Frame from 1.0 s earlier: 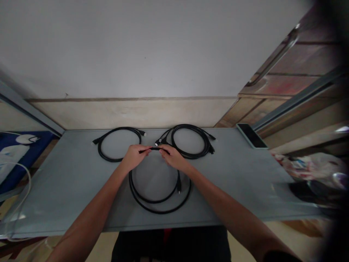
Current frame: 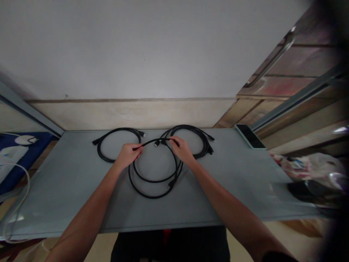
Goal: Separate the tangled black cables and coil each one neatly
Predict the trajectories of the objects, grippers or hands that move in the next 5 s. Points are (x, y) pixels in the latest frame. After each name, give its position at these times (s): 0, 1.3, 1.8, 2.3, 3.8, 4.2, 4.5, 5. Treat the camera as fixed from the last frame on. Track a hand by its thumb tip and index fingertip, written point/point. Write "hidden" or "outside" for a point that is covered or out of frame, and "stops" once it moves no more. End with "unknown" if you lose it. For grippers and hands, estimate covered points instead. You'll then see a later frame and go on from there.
black HDMI cable: (156, 168) (159, 164) (160, 168) (163, 171) (158, 177) (157, 162) (154, 159) (151, 150)
left hand: (144, 147)/(145, 146) (148, 147)/(147, 153) (149, 149)/(152, 150) (152, 150)/(155, 150) (142, 140)/(145, 138) (145, 141)/(148, 145) (135, 136)/(137, 145) (133, 135)/(130, 144)
right hand: (170, 140)/(166, 141) (177, 137)/(173, 138) (164, 149)/(161, 142) (168, 147)/(162, 142) (162, 146)/(161, 151) (169, 138)/(168, 142) (167, 140)/(160, 146) (165, 159)/(156, 162)

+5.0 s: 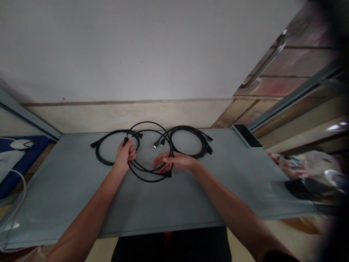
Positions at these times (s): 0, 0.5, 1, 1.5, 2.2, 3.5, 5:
black HDMI cable: (150, 152) (144, 143) (147, 144) (143, 142) (124, 141) (119, 147) (118, 147)
left hand: (132, 137)/(129, 146) (128, 137)/(125, 147) (125, 135)/(128, 143) (117, 135)/(122, 142) (101, 136)/(102, 134) (116, 138)/(116, 130) (148, 155)/(154, 153)
right hand: (165, 161)/(155, 164) (166, 149)/(164, 147) (167, 142)/(168, 143) (168, 141)/(168, 141) (141, 144)/(142, 136) (167, 132)/(163, 131) (184, 130)/(181, 130)

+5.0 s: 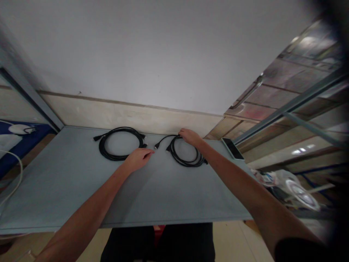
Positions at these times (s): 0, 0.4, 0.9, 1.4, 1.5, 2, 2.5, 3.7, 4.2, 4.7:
black HDMI cable: (184, 149) (188, 144) (165, 170) (162, 173) (164, 175) (169, 167) (176, 159) (176, 160) (165, 171) (169, 156)
left hand: (151, 154)/(155, 153) (153, 153)/(156, 151) (151, 149)/(151, 149) (149, 148)/(151, 150) (151, 150)/(152, 151) (139, 153)/(141, 151) (125, 149)/(127, 148) (148, 166)/(154, 159) (158, 151)/(158, 152) (139, 140)/(139, 141)
right hand: (182, 136)/(179, 136) (187, 125)/(183, 126) (166, 146)/(168, 154) (164, 154)/(160, 149) (163, 155)/(159, 151) (171, 154)/(167, 152) (185, 147)/(183, 145) (185, 147)/(181, 144) (167, 156)/(161, 152) (182, 148)/(177, 145)

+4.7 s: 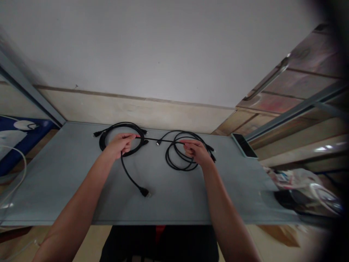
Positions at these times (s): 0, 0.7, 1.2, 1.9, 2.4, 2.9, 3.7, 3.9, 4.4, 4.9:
black HDMI cable: (170, 154) (170, 157) (163, 168) (162, 152) (160, 160) (154, 174) (156, 161) (153, 164) (160, 177) (157, 167)
left hand: (138, 136)/(139, 137) (144, 137)/(147, 135) (150, 144)/(152, 143) (129, 132)/(130, 131) (141, 138)/(143, 135) (149, 143)/(151, 140) (136, 136)/(138, 132) (140, 137)/(142, 130) (148, 140)/(150, 135) (135, 131)/(137, 132)
right hand: (186, 145)/(181, 141) (182, 145)/(178, 142) (171, 150)/(166, 147) (195, 141)/(190, 136) (186, 144)/(179, 137) (175, 146)/(171, 143) (190, 141)/(187, 136) (185, 142)/(180, 136) (175, 148)/(168, 144) (177, 144)/(176, 143)

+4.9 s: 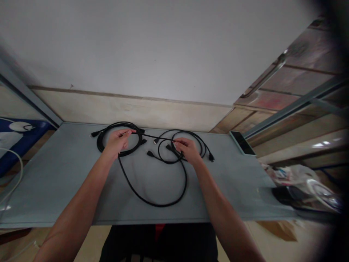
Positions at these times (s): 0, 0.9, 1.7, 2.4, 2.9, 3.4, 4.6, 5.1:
black HDMI cable: (155, 166) (159, 180) (165, 177) (167, 175) (163, 179) (161, 177) (154, 177) (162, 181)
left hand: (133, 131)/(134, 132) (154, 155)/(151, 152) (148, 153)/(147, 155) (152, 159)/(152, 153) (149, 145)/(150, 141) (143, 139)/(145, 140) (135, 137)/(136, 133) (147, 146)/(152, 143)
right hand: (175, 143)/(174, 142) (172, 145)/(168, 143) (174, 142)/(170, 139) (175, 140)/(172, 139) (171, 144)/(166, 143) (175, 147)/(170, 142) (187, 149)/(181, 145) (175, 150)/(170, 146)

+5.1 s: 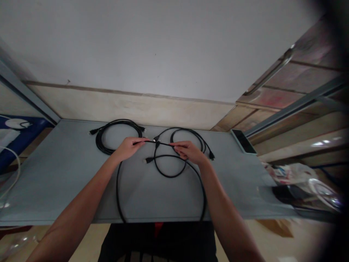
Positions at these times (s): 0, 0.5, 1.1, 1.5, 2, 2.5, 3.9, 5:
black HDMI cable: (162, 180) (156, 173) (152, 175) (154, 182) (155, 185) (157, 181) (151, 182) (152, 178)
right hand: (176, 148)/(170, 144) (190, 140)/(186, 137) (189, 146)/(187, 145) (191, 146)/(188, 144) (185, 154)/(181, 154) (187, 143)/(184, 141) (196, 146)/(189, 143) (181, 145)/(180, 139)

